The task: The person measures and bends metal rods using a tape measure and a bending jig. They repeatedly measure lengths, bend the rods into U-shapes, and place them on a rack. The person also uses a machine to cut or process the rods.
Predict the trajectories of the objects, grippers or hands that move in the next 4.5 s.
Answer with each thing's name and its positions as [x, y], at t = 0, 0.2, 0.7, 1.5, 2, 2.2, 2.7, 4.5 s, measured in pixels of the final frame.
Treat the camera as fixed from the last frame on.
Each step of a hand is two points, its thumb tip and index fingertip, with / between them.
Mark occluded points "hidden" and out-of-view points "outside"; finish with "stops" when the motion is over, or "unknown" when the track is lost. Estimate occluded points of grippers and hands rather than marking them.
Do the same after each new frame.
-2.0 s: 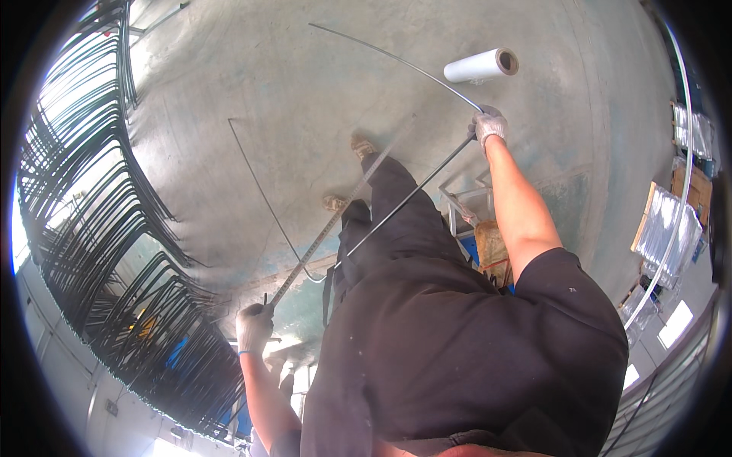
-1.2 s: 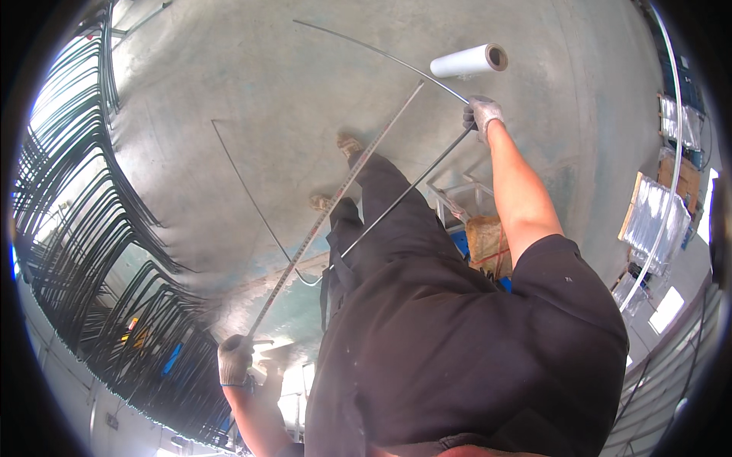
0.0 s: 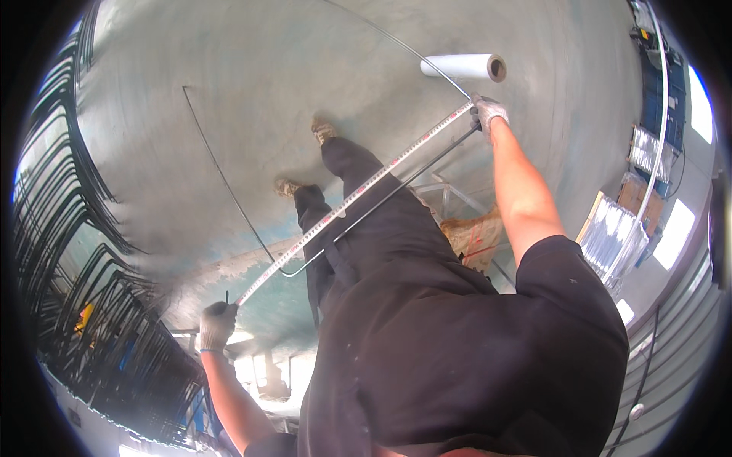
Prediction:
U-shaped bent metal rod: [387, 199] [392, 201] [412, 202] [437, 210] [449, 208] [449, 205] [425, 159] [571, 149]
green tape measure: [229, 311] [231, 301] [253, 278] [270, 279] [274, 276] [275, 275] [275, 286] [266, 280]
left hand: [234, 305]/[235, 314] [239, 294]/[237, 303] [259, 274]/[257, 280] [274, 274]/[271, 280] [277, 272]/[274, 279] [278, 271]/[276, 279] [278, 275]/[283, 278] [253, 271]/[259, 267]
right hand: [473, 93]/[471, 99] [475, 92]/[478, 103] [489, 87]/[492, 97] [502, 90]/[503, 97] [507, 87]/[508, 94] [507, 86]/[507, 92] [522, 36]/[511, 36] unknown

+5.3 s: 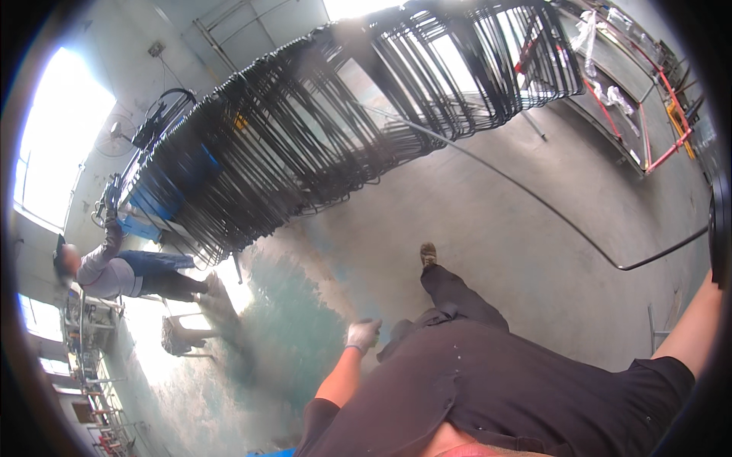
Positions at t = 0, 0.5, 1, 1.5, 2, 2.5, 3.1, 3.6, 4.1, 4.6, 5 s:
U-shaped bent metal rod: [627, 267] [659, 222] [662, 277] [566, 120] [397, 58] hidden hidden hidden hidden hidden hidden
green tape measure: [373, 335] [343, 297] [341, 293] [337, 314] [365, 321] [354, 342] [315, 376] [290, 398] [262, 423] [227, 427] [209, 428]
left hand: [381, 320]/[378, 323] [347, 277]/[346, 281] [349, 277]/[348, 284] [342, 298]/[339, 303] [358, 306]/[361, 314] [345, 334]/[357, 338] [302, 369]/[313, 372] [279, 397]/[288, 394] [254, 417]/[258, 418] [234, 425]/[237, 427] [205, 425]/[207, 425]
right hand: [691, 215]/[688, 224] [659, 194]/[658, 203] [657, 178]/[656, 184] outside [386, 16]/[388, 10] [368, 90]/[376, 85] [325, 260]/[331, 258] [230, 307]/[234, 303] [216, 337]/[221, 333] [211, 346]/[214, 342] [155, 381]/[158, 378]

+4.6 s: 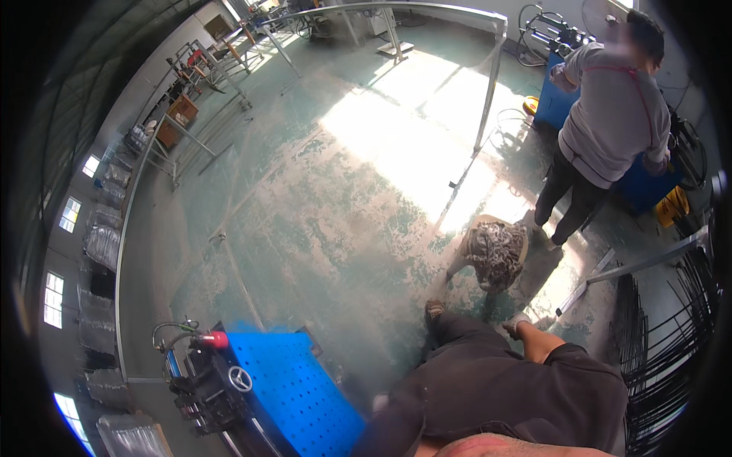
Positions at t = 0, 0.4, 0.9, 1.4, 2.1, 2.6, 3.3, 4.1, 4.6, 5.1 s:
green tape measure: [392, 390] [359, 337] [294, 258] [267, 199] [249, 149] [242, 126] [237, 104] [244, 86] [243, 71] [239, 72]
left hand: [396, 391]/[393, 392] [360, 324]/[362, 329] [297, 250]/[299, 255] [274, 196]/[276, 202] [251, 143]/[252, 148] [249, 122]/[249, 125] [239, 101]/[240, 103] [245, 84]/[246, 87] [243, 69]/[245, 71] [240, 70]/[241, 72]
right hand: [505, 326]/[508, 325] [401, 210]/[406, 210] [439, 223]/[444, 225] [351, 145]/[352, 150] [334, 123]/[334, 124] [293, 85]/[296, 86] [294, 81]/[294, 83] [261, 54]/[263, 56] [287, 66]/[289, 66] [259, 49]/[262, 50]

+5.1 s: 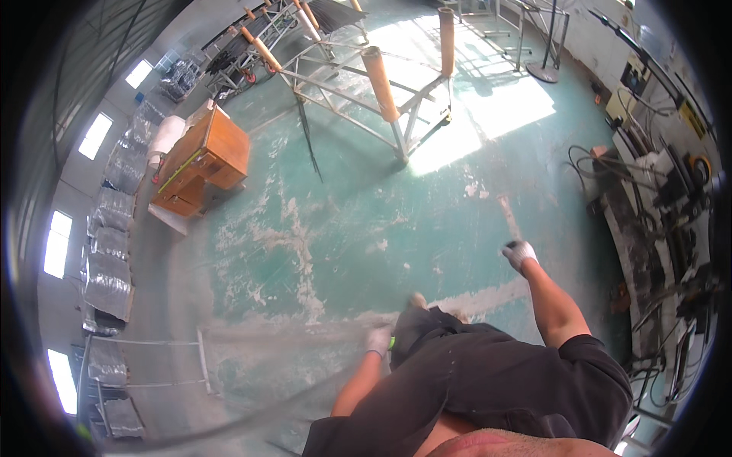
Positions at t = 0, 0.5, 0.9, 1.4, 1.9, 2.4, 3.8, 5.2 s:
green tape measure: [390, 342] [351, 204] [344, 77] [360, 61] [360, 70] [391, 81] [459, 110] [407, 53]
empty metal cart with cardboard-covered posts: [360, 94] [360, 94] [360, 94] [361, 79] [367, 77] [387, 77] [431, 88] [447, 58]
left hand: [396, 328]/[397, 329] [352, 185]/[353, 187] [355, 71]/[347, 75] [361, 62]/[358, 60] [362, 71]/[358, 68] [394, 82]/[387, 78] [458, 109]/[454, 102] [413, 52]/[404, 53]
right hand: [503, 249]/[507, 248] [435, 151]/[437, 149] [442, 64]/[443, 61] [437, 21]/[441, 19] [438, 22]/[442, 21] [470, 31]/[473, 29] [551, 73]/[553, 72] [512, 35]/[517, 35]

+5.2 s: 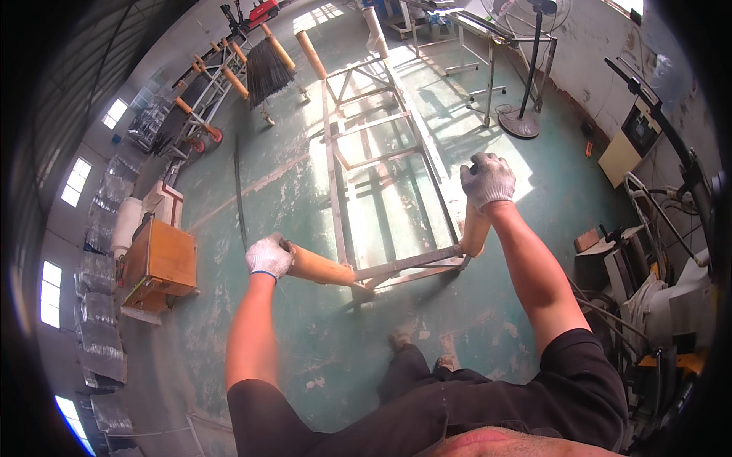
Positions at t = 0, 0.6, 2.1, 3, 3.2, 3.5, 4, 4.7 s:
green tape measure: [280, 248] [293, 152] [291, 56] [292, 37] [292, 33] [291, 30] [291, 23] [295, 15]
empty metal cart with cardboard-covered posts: [380, 162] [346, 96] [317, 30] [311, 20] [310, 17] [311, 15] [310, 9] [304, 9]
left hand: [289, 246]/[279, 246] [295, 144]/[290, 148] [292, 53]/[289, 55] [294, 34]/[291, 35] [295, 30]/[291, 32] [294, 27]/[290, 29] [294, 20]/[292, 22] [296, 14]/[295, 15]
right hand: [465, 168]/[475, 162] [437, 85]/[444, 83] [361, 23]/[365, 21] [346, 11]/[349, 9] [343, 8]/[346, 6] [341, 5]/[343, 4] [336, 1]/[338, 0] outside

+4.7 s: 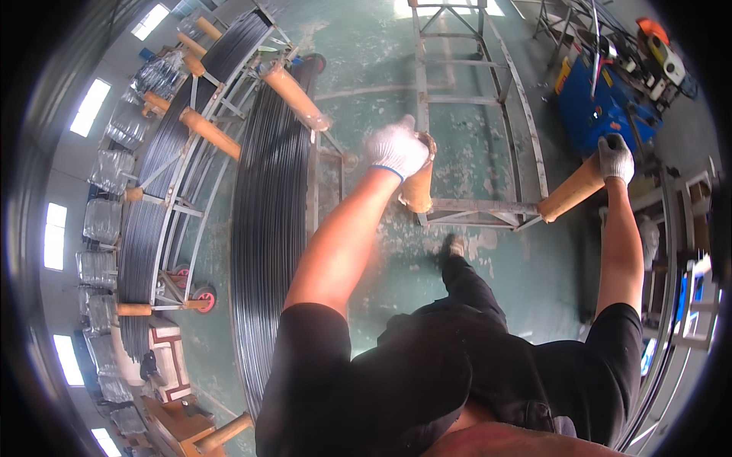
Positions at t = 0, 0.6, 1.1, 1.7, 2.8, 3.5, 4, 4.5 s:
green tape measure: [409, 145] [389, 82] [359, 49] [318, 67] [310, 46] [273, 67] [288, 82] [277, 88]
empty metal cart with cardboard-covered posts: [467, 105] [428, 44] [373, 42] stops
left hand: [418, 143]/[406, 137] [396, 73]/[395, 67] [359, 41]/[363, 43] [314, 61]/[318, 62] [307, 48]/[307, 48] [264, 72]/[272, 73] [280, 86]/[290, 82] [269, 95]/[279, 91]
right hand: [602, 139]/[607, 140] [576, 72]/[583, 74] [499, 17]/[505, 18] outside outside [205, 38]/[199, 40] [190, 136]/[182, 138] [181, 150]/[179, 151]

